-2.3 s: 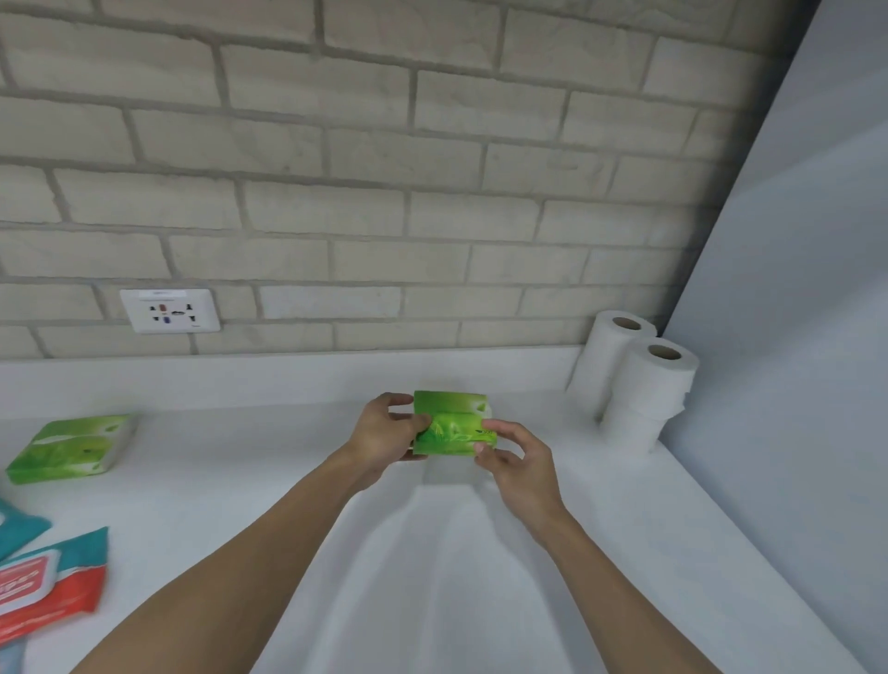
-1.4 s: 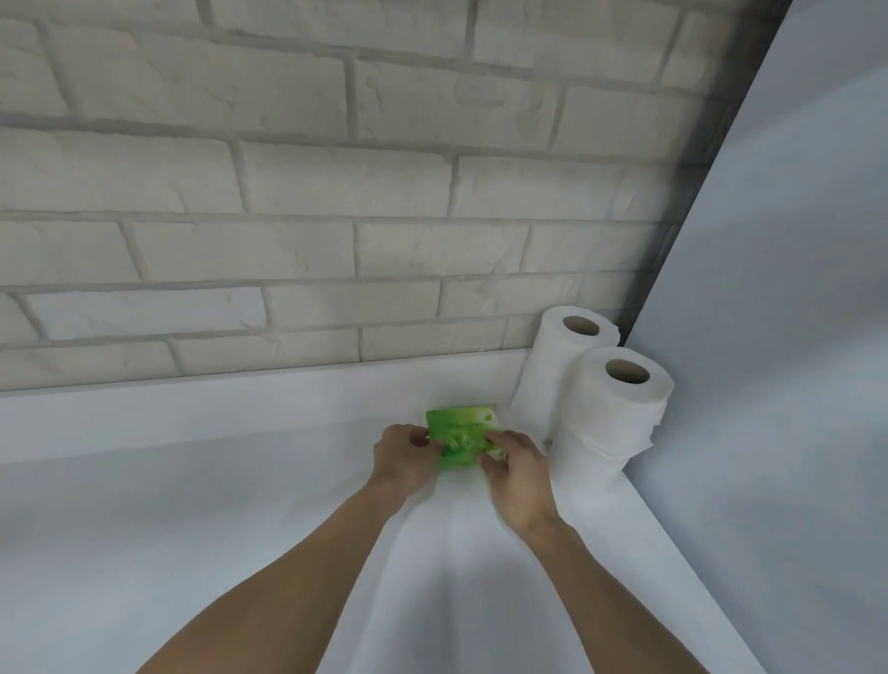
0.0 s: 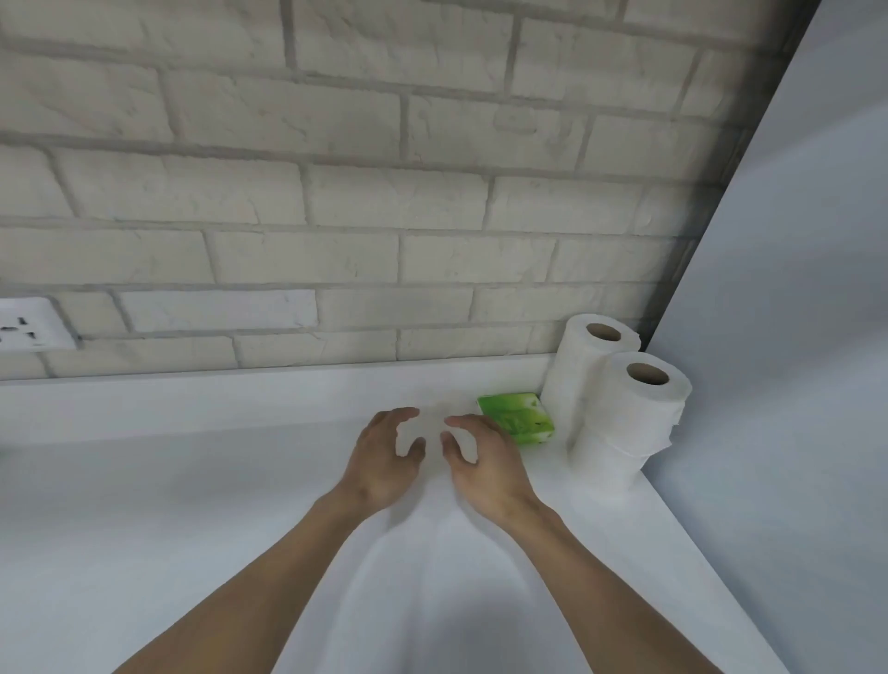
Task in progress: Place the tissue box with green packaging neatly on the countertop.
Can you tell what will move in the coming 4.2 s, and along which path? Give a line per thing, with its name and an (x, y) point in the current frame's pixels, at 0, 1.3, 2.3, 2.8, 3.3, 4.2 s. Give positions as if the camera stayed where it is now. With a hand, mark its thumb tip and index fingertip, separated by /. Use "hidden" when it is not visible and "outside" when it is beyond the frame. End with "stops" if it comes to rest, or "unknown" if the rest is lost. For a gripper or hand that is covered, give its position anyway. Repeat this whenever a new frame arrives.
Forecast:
green tissue pack: hidden outside outside outside outside (317, 483)
left hand: (417, 436)/(413, 405) outside outside outside outside (310, 450)/(309, 481)
right hand: (440, 434)/(439, 420) outside outside outside (43, 497)/(66, 510) (375, 490)/(386, 493)

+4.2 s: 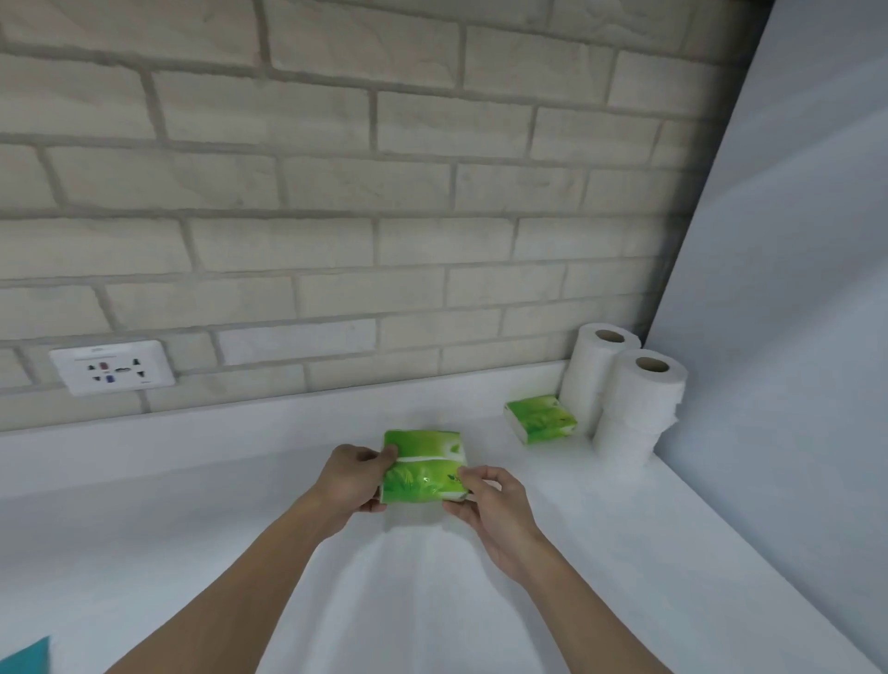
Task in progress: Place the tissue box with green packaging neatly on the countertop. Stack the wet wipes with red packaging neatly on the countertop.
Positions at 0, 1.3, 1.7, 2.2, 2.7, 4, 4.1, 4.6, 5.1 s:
green tissue pack: (423, 466) (541, 409) stops
left hand: (401, 446)/(400, 474) (520, 410)/(520, 421) (524, 405)/(515, 410) (520, 403)/(517, 415) (498, 416)/(495, 419) outside/(29, 655) outside outside outside
right hand: (462, 472)/(468, 475) (561, 421)/(558, 425) (561, 421)/(567, 424) (559, 421)/(563, 424) (541, 433)/(538, 433) outside outside outside outside

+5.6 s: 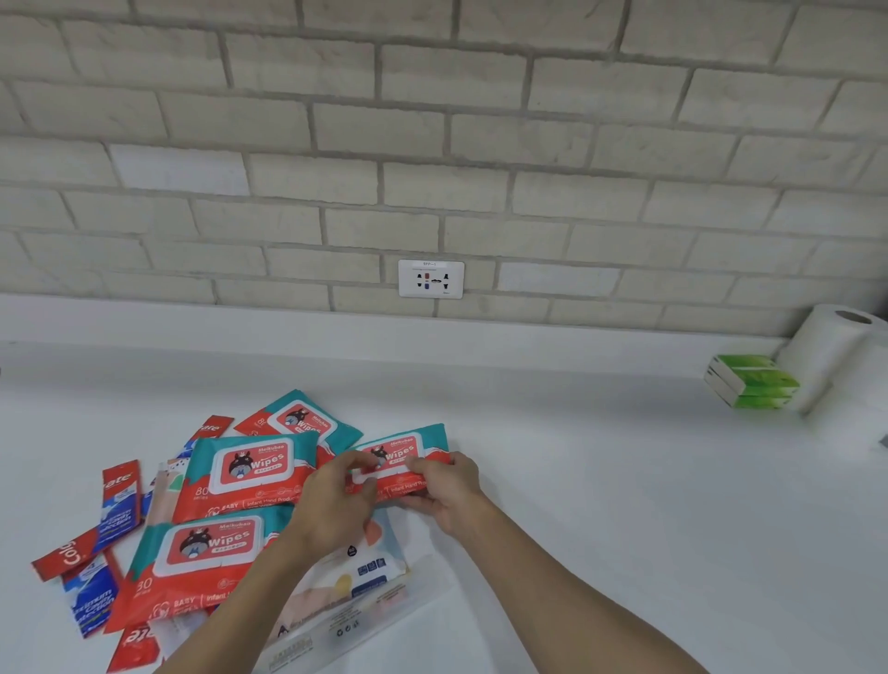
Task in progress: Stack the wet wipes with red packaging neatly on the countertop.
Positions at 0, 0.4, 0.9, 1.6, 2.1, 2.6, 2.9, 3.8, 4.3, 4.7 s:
red and teal wet wipes pack: (395, 461) (428, 445) (498, 436) (635, 412) (693, 393) (697, 386) (686, 388) stops
left hand: (376, 474)/(377, 454) (390, 433)/(363, 420) (473, 418)/(457, 415) (608, 400)/(589, 393) (668, 386)/(646, 382) (672, 398)/(651, 385) (665, 393)/(645, 387) (671, 385)/(659, 391) (670, 385)/(661, 376) (661, 388)/(658, 389)
right hand: (404, 459)/(428, 456) (443, 443)/(463, 440) (505, 437)/(521, 431) (638, 416)/(655, 408) (693, 403)/(707, 398) (702, 394)/(715, 386) (698, 395)/(705, 388) (684, 396)/(680, 384) stops

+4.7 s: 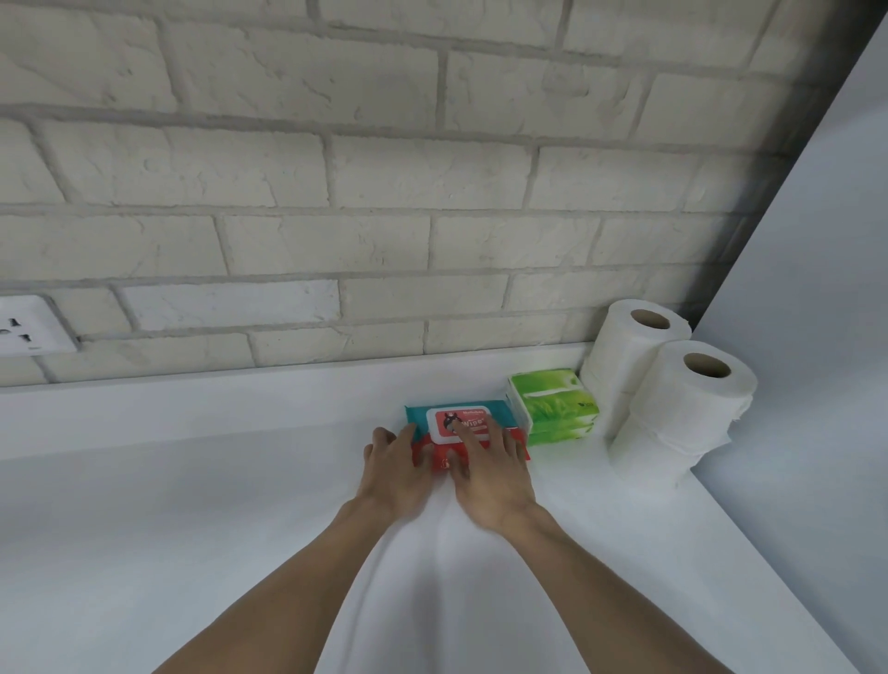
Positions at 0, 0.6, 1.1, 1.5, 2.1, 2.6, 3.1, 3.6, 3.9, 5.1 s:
red and teal wet wipes pack: (465, 432) (443, 456) stops
red and teal wet wipes pack: outside outside outside outside outside outside outside outside (82, 605) (427, 434)
left hand: (425, 442)/(429, 439) (331, 531)/(332, 477) (10, 668)/(34, 592) outside outside outside outside outside outside (403, 467)/(393, 432)
right hand: (451, 449)/(456, 419) (360, 512)/(367, 482) (72, 656)/(95, 615) outside outside outside outside outside (33, 653)/(122, 605) (447, 427)/(471, 410)

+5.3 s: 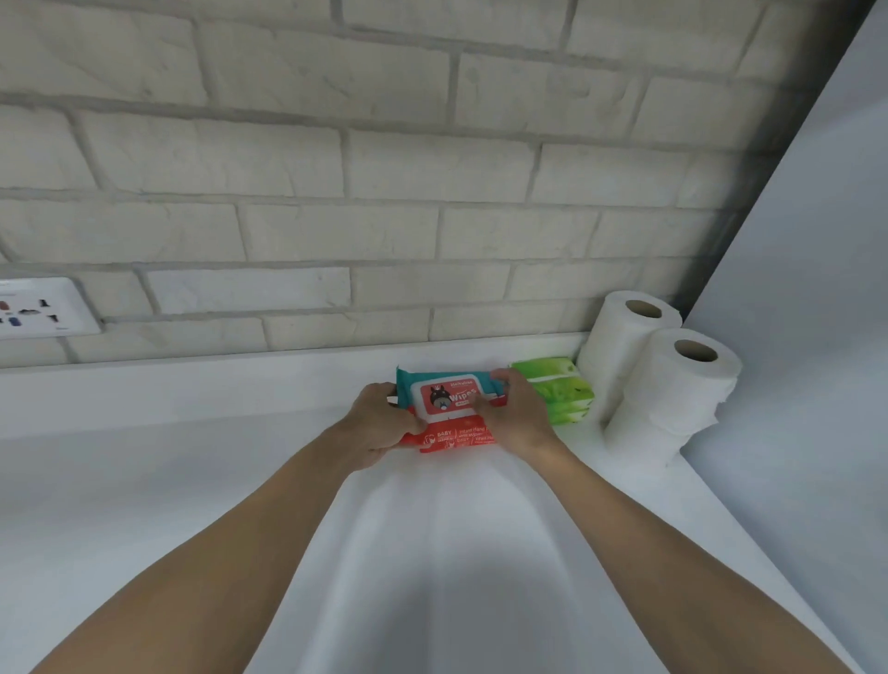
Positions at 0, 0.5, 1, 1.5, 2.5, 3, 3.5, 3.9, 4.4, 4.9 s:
left hand: (430, 430)/(416, 399) (444, 419)/(423, 399) (440, 416)/(417, 405) (407, 407)/(390, 400) outside outside outside outside outside outside
right hand: (474, 392)/(488, 379) (471, 409)/(470, 396) (461, 414)/(462, 390) (443, 423)/(445, 396) (75, 599)/(79, 557) outside outside outside outside outside

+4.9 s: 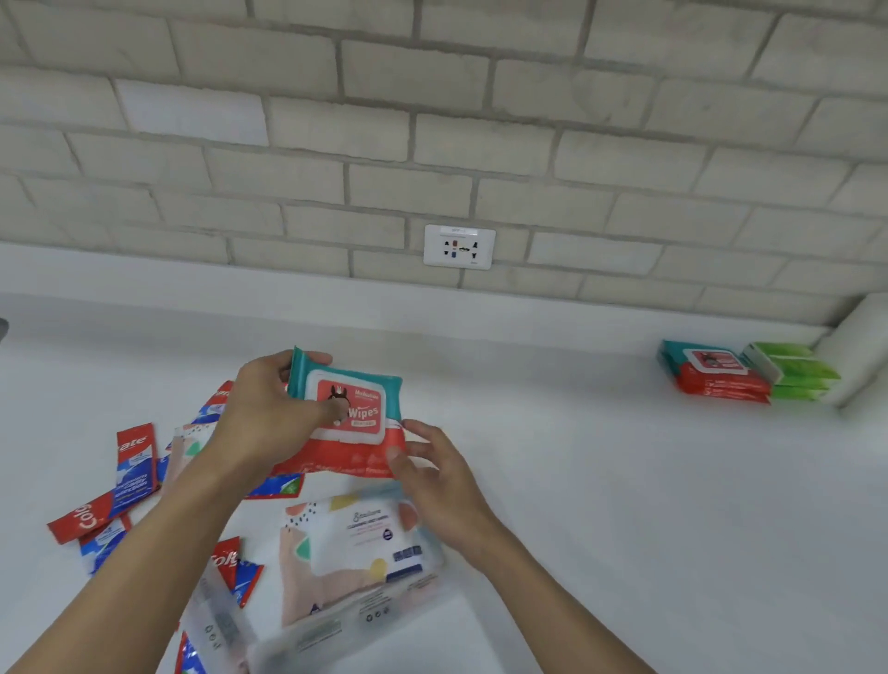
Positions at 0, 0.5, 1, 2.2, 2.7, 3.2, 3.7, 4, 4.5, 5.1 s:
red and teal wet wipes pack: (344, 420) (500, 428) (619, 418) (708, 356) (707, 359) (712, 360) (724, 358) stops
left hand: (352, 398)/(333, 356) (518, 395)/(506, 372) (602, 367)/(619, 376) (724, 357)/(697, 345) (721, 348)/(690, 343) (715, 349)/(694, 352) (700, 350)/(676, 334) (678, 359)/(657, 340) (579, 379)/(565, 358) (365, 390)/(359, 369)
right hand: (384, 445)/(395, 420) (551, 422)/(542, 407) (681, 409)/(667, 398) (746, 355)/(759, 349) (750, 354)/(757, 343) (727, 368)/(723, 344) (727, 364)/(722, 345) (701, 365)/(692, 355) (600, 388)/(587, 374) (428, 409)/(419, 398)

